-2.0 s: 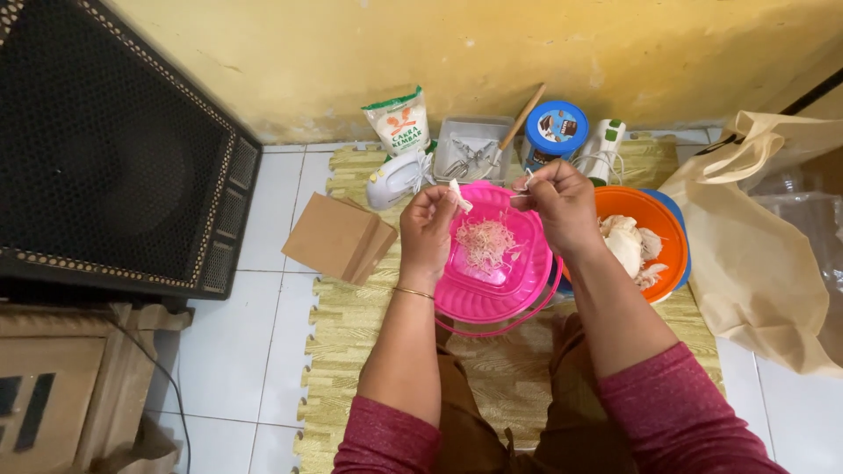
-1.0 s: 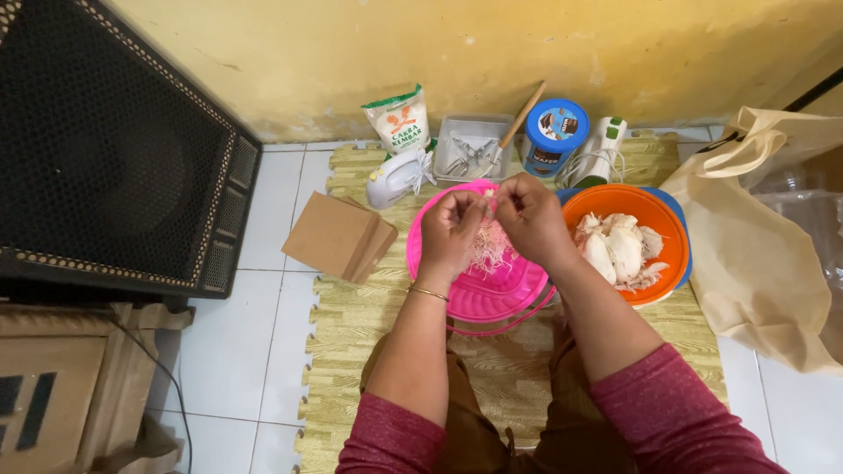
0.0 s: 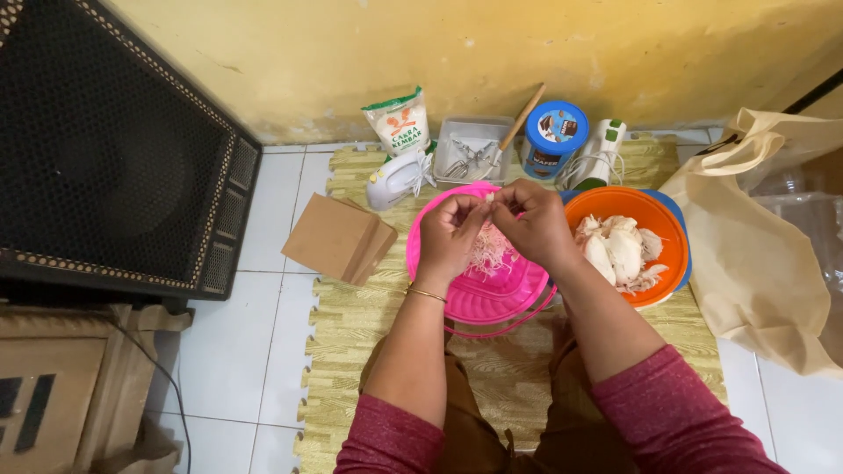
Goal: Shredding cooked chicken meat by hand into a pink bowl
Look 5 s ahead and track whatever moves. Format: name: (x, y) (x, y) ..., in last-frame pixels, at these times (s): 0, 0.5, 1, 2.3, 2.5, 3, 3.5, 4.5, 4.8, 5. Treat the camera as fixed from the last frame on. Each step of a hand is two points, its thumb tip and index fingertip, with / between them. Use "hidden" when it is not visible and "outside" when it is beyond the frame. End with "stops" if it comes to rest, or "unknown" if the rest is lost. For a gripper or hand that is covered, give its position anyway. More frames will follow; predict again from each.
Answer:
small strip of cooked chicken: (490, 199) (468, 199) (484, 198) (484, 203) (488, 199) (489, 200) (454, 195) (488, 197) (452, 193) (457, 195)
left hand: (490, 208)/(488, 205) (463, 195)/(463, 195) (468, 192)/(468, 192) (478, 202)/(479, 199) (486, 207)/(487, 204) (485, 206)/(486, 208) (447, 189)/(453, 194) (483, 199)/(484, 203) (444, 190)/(449, 193) (451, 191)/(455, 193)
right hand: (495, 208)/(492, 203) (517, 192)/(513, 192) (512, 193)/(519, 189) (514, 203)/(508, 197) (498, 213)/(495, 209) (497, 209)/(496, 208) (536, 188)/(542, 188) (504, 203)/(500, 203) (529, 187)/(530, 186) (523, 193)/(527, 187)

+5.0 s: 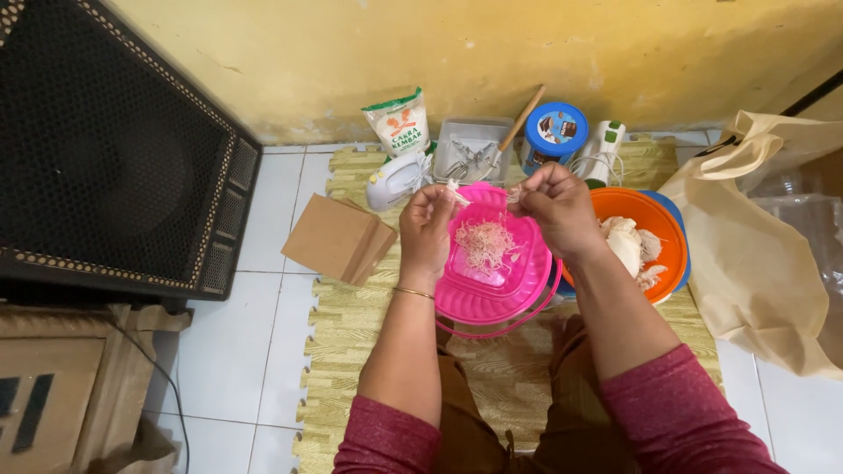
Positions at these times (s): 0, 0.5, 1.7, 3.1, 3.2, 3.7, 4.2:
small strip of cooked chicken: (457, 195) (483, 197) (467, 195) (469, 196) (465, 197) (487, 199) (489, 197)
left hand: (451, 191)/(455, 193) (478, 203)/(479, 201) (464, 196)/(465, 195) (465, 197)/(466, 198) (460, 196)/(463, 197) (485, 205)/(484, 206) (480, 201)/(483, 205)
right hand: (523, 193)/(527, 187) (504, 210)/(492, 197) (488, 219)/(481, 194) (515, 189)/(514, 190) (526, 184)/(527, 185) (492, 208)/(488, 200) (499, 202)/(494, 202)

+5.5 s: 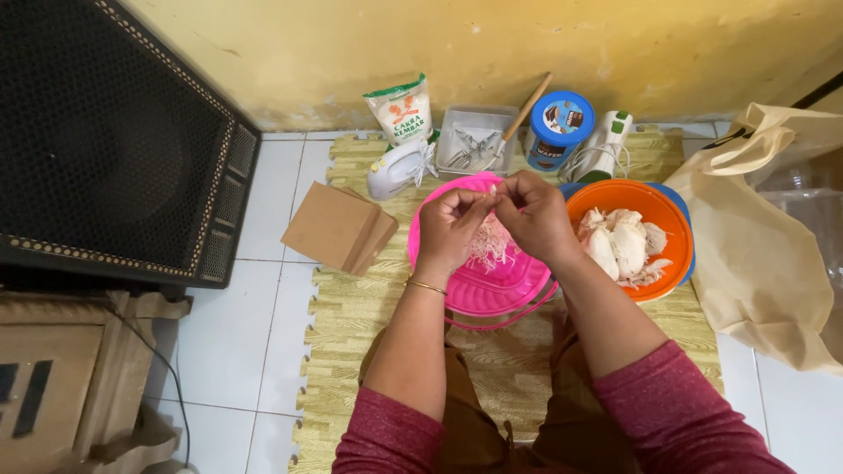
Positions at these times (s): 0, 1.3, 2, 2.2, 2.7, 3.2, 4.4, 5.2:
left hand: (494, 200)/(491, 199) (491, 203)/(488, 202) (476, 195)/(477, 194) (484, 198)/(484, 196) (486, 199)/(486, 197) (479, 196)/(483, 192) (478, 196)/(479, 187) (489, 201)/(490, 196)
right hand: (498, 202)/(495, 198) (500, 203)/(501, 183) (508, 202)/(500, 187) (504, 197)/(495, 185) (500, 191)/(503, 178) (511, 188)/(504, 178) (495, 200)/(490, 193) (495, 198)/(494, 198)

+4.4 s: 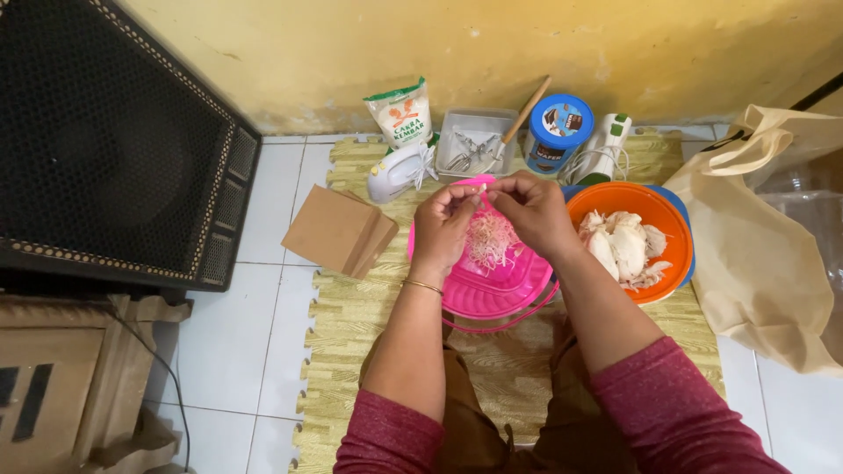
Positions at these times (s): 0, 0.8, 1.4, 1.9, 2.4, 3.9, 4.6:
left hand: (478, 198)/(479, 189) (488, 203)/(489, 198) (476, 197)/(478, 190) (488, 204)/(488, 202) (473, 196)/(477, 200) (482, 198)/(485, 200) (486, 200)/(489, 204)
right hand: (495, 202)/(489, 195) (495, 200)/(494, 200) (523, 182)/(529, 178) (496, 202)/(493, 197) (530, 180)/(526, 179) (533, 190)/(524, 181) (505, 197)/(500, 199)

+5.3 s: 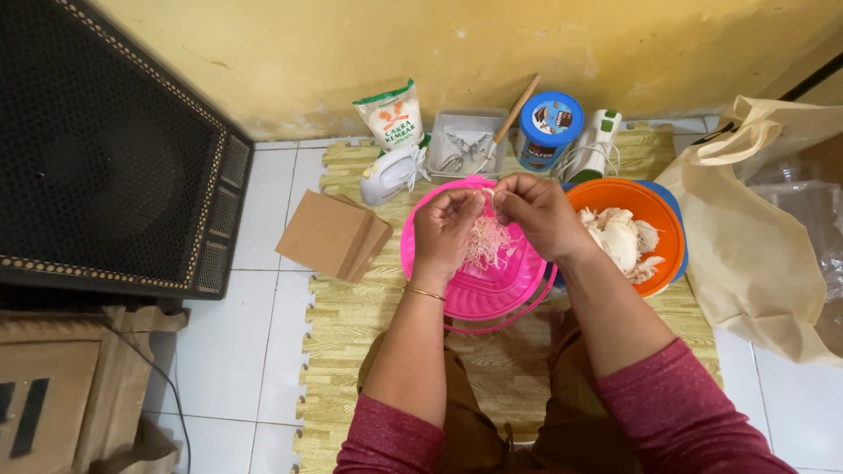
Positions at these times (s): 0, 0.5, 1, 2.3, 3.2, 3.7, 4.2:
small strip of cooked chicken: (486, 194) (482, 193) (463, 192) (486, 201) (483, 209) hidden hidden
left hand: (482, 198)/(480, 191) (482, 202)/(483, 202) (457, 192)/(463, 193) (478, 204)/(481, 203) (468, 215)/(478, 207) (462, 218)/(463, 209) (466, 217)/(466, 210)
right hand: (498, 195)/(496, 197) (490, 202)/(487, 199) (529, 177)/(526, 177) (499, 192)/(492, 197) (495, 212)/(491, 203) (490, 228)/(483, 227) (488, 231)/(481, 220)

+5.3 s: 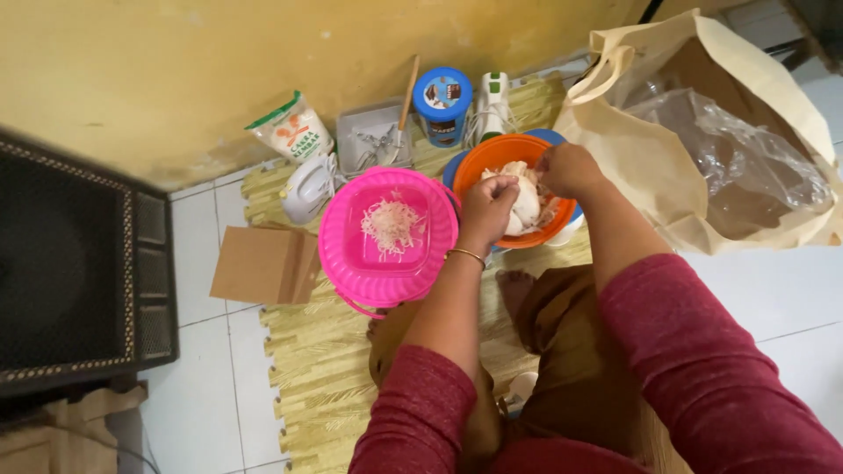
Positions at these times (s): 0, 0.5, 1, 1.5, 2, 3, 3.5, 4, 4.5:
larger chunk of cooked chicken: hidden hidden hidden hidden (449, 130) (350, 178) (348, 183) (344, 188) (352, 196)
left hand: (516, 189)/(517, 181) (538, 179)/(537, 174) (534, 177)/(534, 172) (523, 169)/(522, 164) (444, 152)/(445, 147) (348, 188)/(340, 173) (347, 193)/(339, 178) (347, 194)/(344, 189) (359, 205)/(349, 201)
right hand: (546, 177)/(540, 173) (542, 192)/(539, 179) (544, 184)/(547, 176) (551, 171)/(553, 163) (447, 151)/(456, 116) (358, 197)/(357, 186) (354, 202)/(357, 184) (352, 205)/(351, 189) (365, 194)/(363, 191)

